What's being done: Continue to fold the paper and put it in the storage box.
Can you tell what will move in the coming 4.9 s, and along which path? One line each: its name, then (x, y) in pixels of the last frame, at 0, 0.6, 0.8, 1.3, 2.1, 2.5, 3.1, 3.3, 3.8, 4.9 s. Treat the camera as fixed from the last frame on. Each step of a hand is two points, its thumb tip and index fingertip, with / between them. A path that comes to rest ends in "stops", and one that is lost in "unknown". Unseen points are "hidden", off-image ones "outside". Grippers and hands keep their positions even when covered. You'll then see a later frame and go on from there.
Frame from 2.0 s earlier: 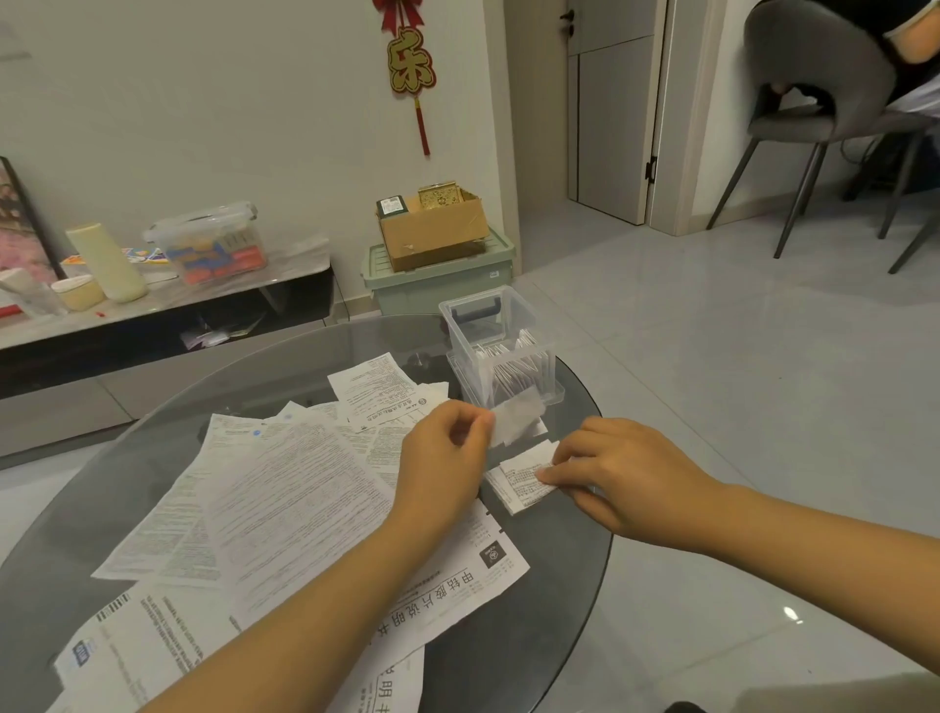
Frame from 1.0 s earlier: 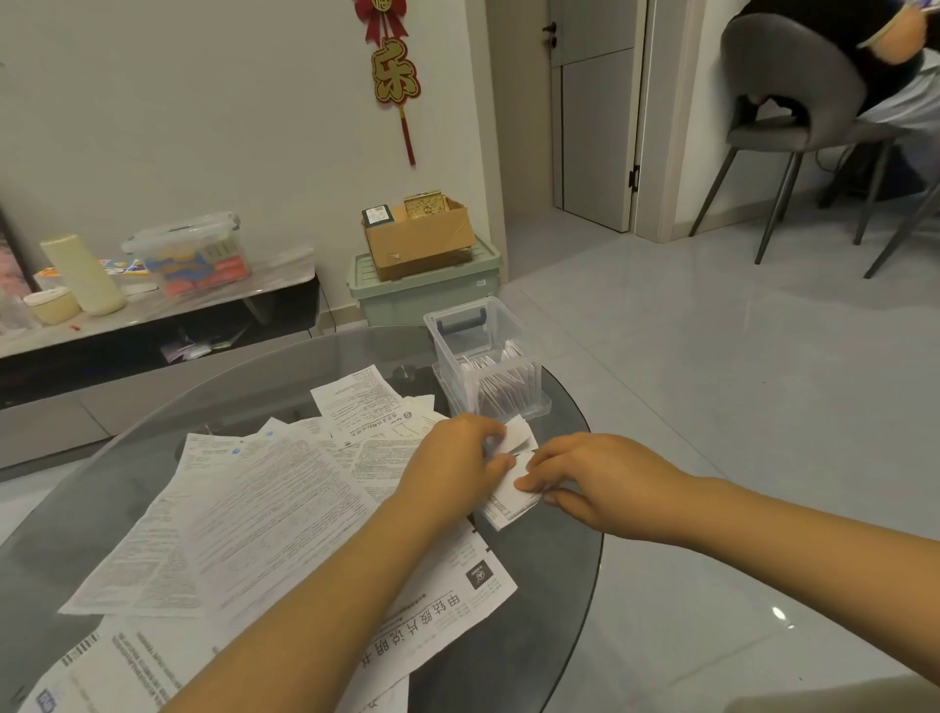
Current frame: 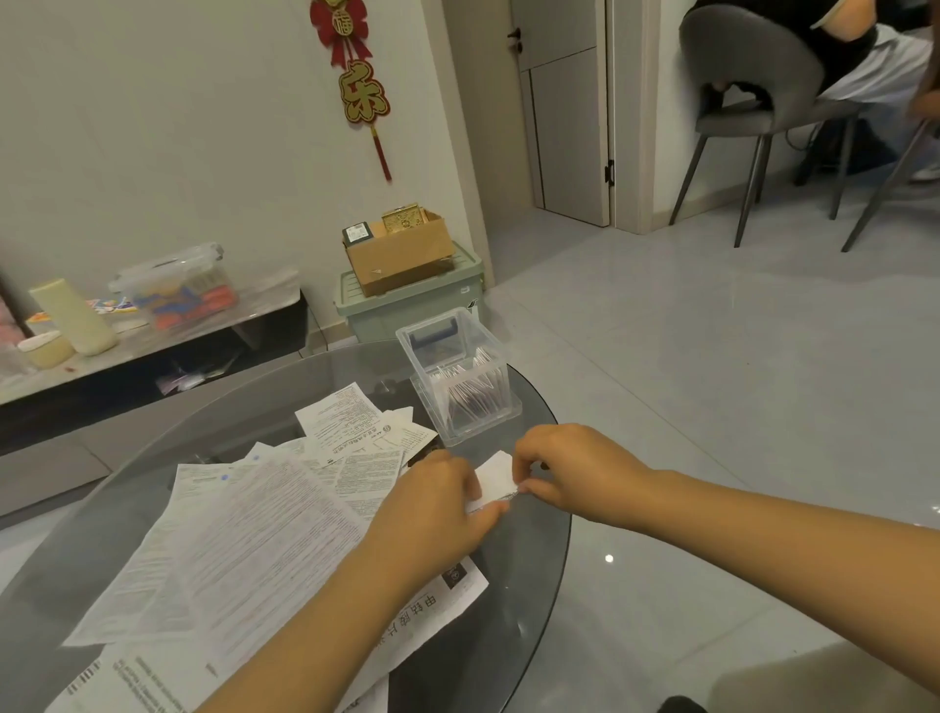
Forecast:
small stack of folded white leaflets: (492, 481) (485, 478) (475, 473) (492, 457) (476, 434) (455, 353) (489, 318) (487, 316) (479, 329) (485, 365)
left hand: (505, 491)/(479, 484) (473, 471)/(470, 479) (484, 486)/(482, 468) (487, 465)/(491, 427) (461, 432)/(468, 420) (433, 350)/(444, 338) (465, 350)/(498, 358) (464, 356)/(495, 360) (454, 359)/(483, 366) (465, 340)/(484, 342)
right hand: (515, 475)/(506, 467) (488, 473)/(487, 466) (487, 457)/(490, 454) (496, 468)/(478, 422) (474, 437)/(487, 431) (454, 346)/(454, 354) (500, 306)/(497, 321) (496, 309)/(495, 321) (490, 324)/(494, 336) (500, 354)/(491, 362)

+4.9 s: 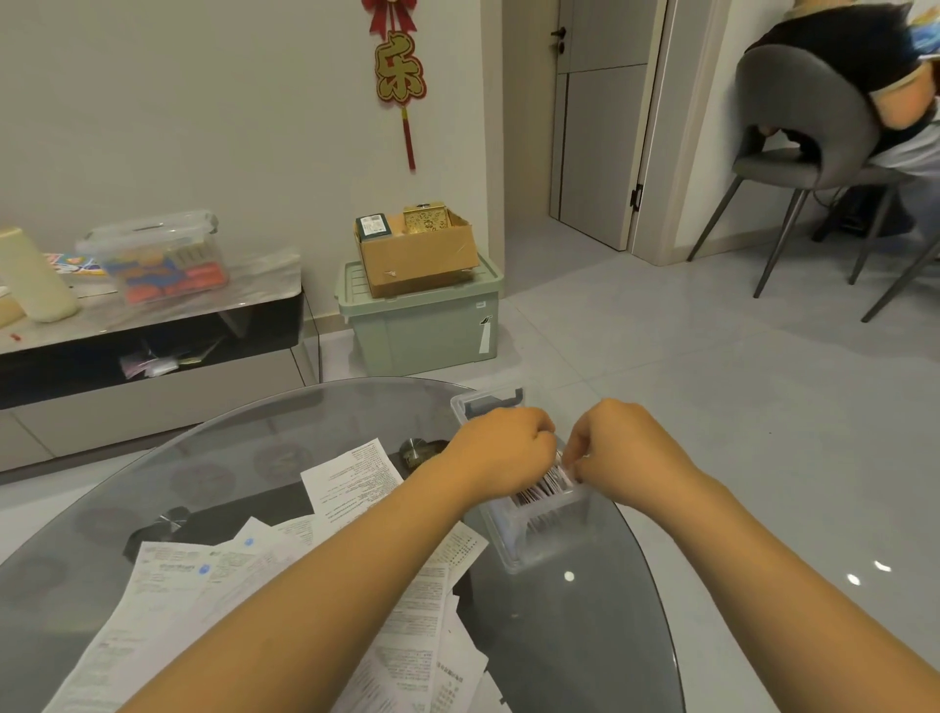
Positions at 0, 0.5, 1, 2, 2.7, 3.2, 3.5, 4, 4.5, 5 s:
pinkish-white printed leaflet: (250, 610) (250, 610) (250, 610) (344, 624) (399, 673) (379, 648) (377, 618) (374, 629) (363, 660) (391, 616)
left hand: (538, 431)/(554, 427) (525, 419)/(547, 387) (382, 624)/(401, 551) outside outside outside outside/(271, 711) outside outside outside
right hand: (583, 457)/(566, 460) (572, 440)/(547, 406) (444, 564)/(409, 523) outside outside/(335, 668) outside outside outside/(365, 682) outside outside

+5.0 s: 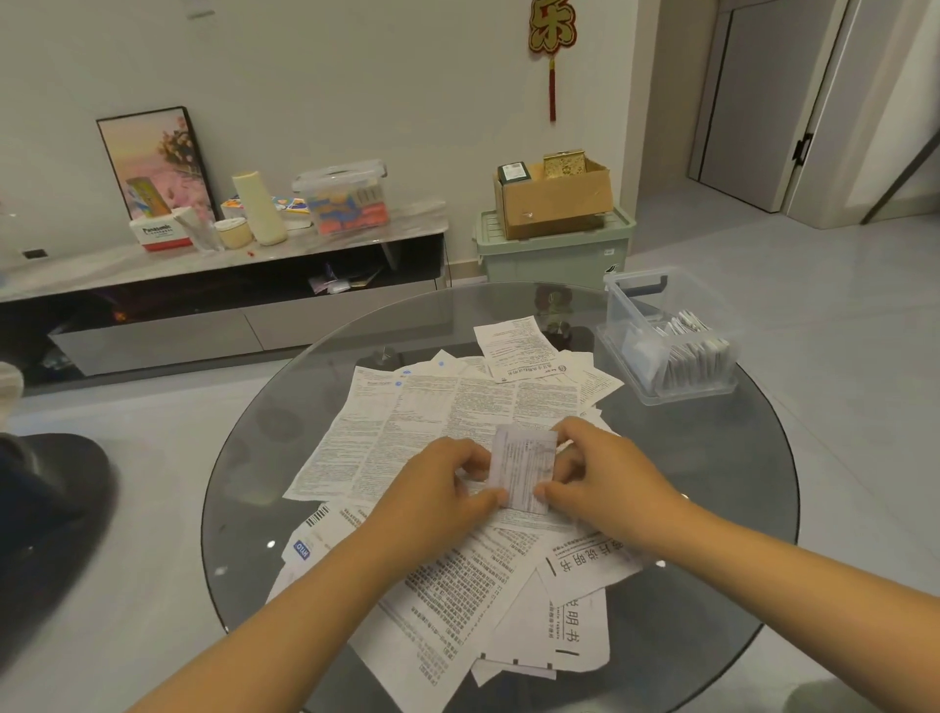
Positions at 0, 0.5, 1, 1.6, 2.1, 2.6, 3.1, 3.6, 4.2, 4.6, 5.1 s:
pinkish-white printed leaflet: (523, 468) (526, 487) (541, 472) (543, 459) (534, 464) (541, 466) (559, 460) (681, 417) (693, 414) (701, 416) (711, 419)
white leaflet with columns of text: (433, 431) (433, 431) (433, 431) (433, 431) (433, 431) (433, 431) (433, 431) (433, 431) (498, 448) (499, 443) (519, 469)
left hand: (512, 485)/(505, 458) (529, 488)/(531, 453) (527, 460)/(524, 435) (528, 462)/(524, 449) (519, 482)/(537, 453) (526, 479)/(526, 460) (545, 453)/(546, 447) (595, 454)/(598, 432) (643, 555)/(613, 446) (580, 500)/(583, 506) (489, 505)/(506, 503)
right hand: (531, 485)/(538, 451) (514, 500)/(511, 454) (547, 466)/(535, 435) (553, 447)/(549, 425) (542, 466)/(520, 445) (548, 477)/(527, 447) (576, 497)/(584, 488) (701, 431)/(670, 408) (686, 438)/(660, 403) (642, 461)/(612, 412) (593, 468)/(598, 462)

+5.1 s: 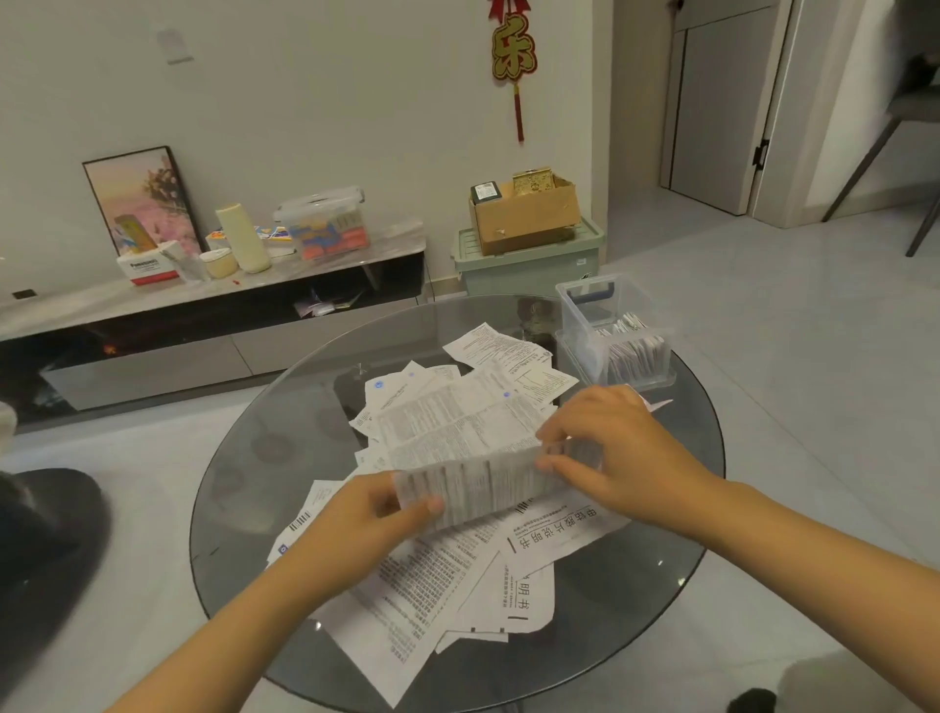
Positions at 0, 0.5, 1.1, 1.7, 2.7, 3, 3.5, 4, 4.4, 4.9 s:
white leaflet with columns of text: (470, 463) (449, 418) (455, 407) (478, 456) (482, 460) (478, 461) (475, 472) (468, 472) (475, 461) (486, 456)
left hand: (442, 496)/(456, 493) (373, 424)/(393, 411) (426, 474)/(421, 444) (427, 482)/(403, 420) (424, 472)/(441, 485) (416, 454)/(420, 461) (461, 485)/(444, 434) (441, 506)/(434, 471) (466, 465)/(456, 465) (483, 478)/(463, 430)
right hand: (529, 456)/(536, 451) (500, 458)/(493, 413) (524, 428)/(517, 420) (526, 461)/(545, 404) (520, 453)/(540, 468) (521, 430)/(527, 404) (499, 466)/(489, 434) (510, 493)/(514, 504) (479, 466)/(487, 470) (498, 469)/(521, 476)

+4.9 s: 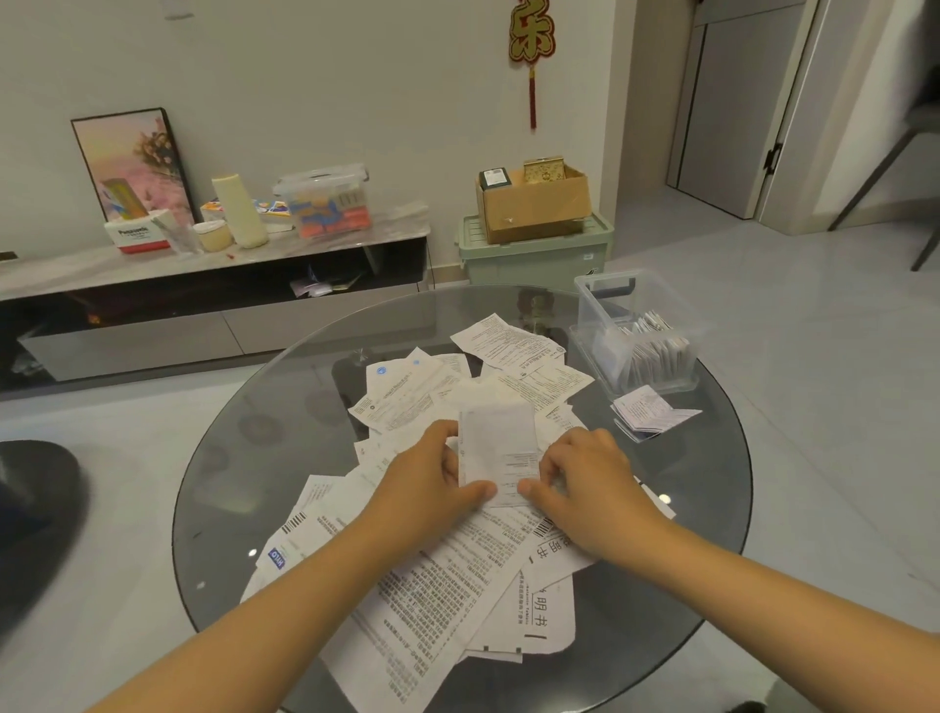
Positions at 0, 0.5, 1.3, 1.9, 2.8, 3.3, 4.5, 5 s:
pinkish-white printed leaflet: (649, 413) (649, 413) (649, 413) (649, 413) (649, 413) (649, 413) (637, 443) (646, 434)
white leaflet with columns of text: (498, 454) (502, 460) (507, 447) (498, 439) (566, 442) (685, 396) (632, 437) (643, 431)
left hand: (497, 479)/(476, 427) (498, 486)/(460, 395) (489, 436)/(493, 442) (496, 438)/(479, 412) (561, 434)/(555, 415) (652, 433)/(648, 391) (615, 427)/(626, 397) (636, 440)/(608, 460)
right hand: (514, 471)/(538, 479) (516, 473)/(509, 429) (524, 432)/(512, 433) (506, 429)/(505, 398) (563, 422)/(556, 422) (705, 376)/(698, 378) (642, 414)/(635, 416) (636, 445)/(622, 415)

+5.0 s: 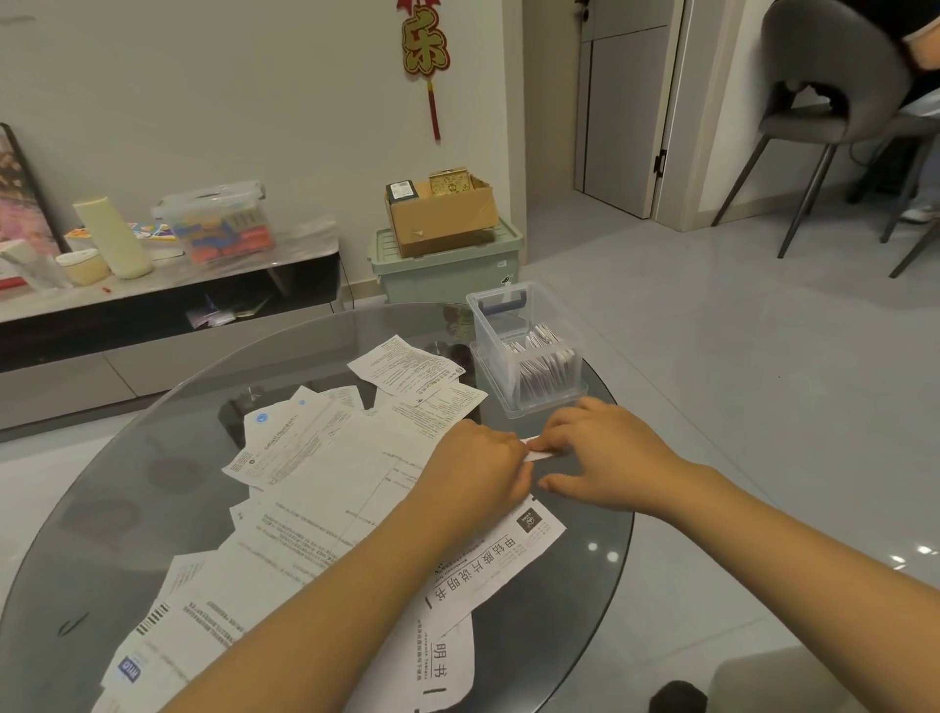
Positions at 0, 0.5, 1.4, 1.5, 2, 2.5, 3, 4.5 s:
pinkish-white printed leaflet: (535, 451) (531, 434) (539, 334) (557, 296) (566, 296) (559, 307) (549, 326) hidden
white leaflet with columns of text: (535, 447) (530, 430) (537, 334) (556, 298) (569, 301) (563, 312) (553, 331) hidden
left hand: (527, 458)/(505, 481) (518, 423)/(508, 437) (520, 324)/(505, 299) (528, 311)/(521, 299) (559, 337)/(570, 346) (558, 341)/(551, 366) (554, 333)/(542, 367) (548, 351)/(547, 341)
right hand: (528, 463)/(517, 433) (535, 421)/(530, 417) (557, 327)/(548, 329) (578, 298)/(572, 300) (580, 302)/(576, 298) (570, 310)/(564, 300) (567, 320)/(569, 319) (574, 353)/(557, 344)

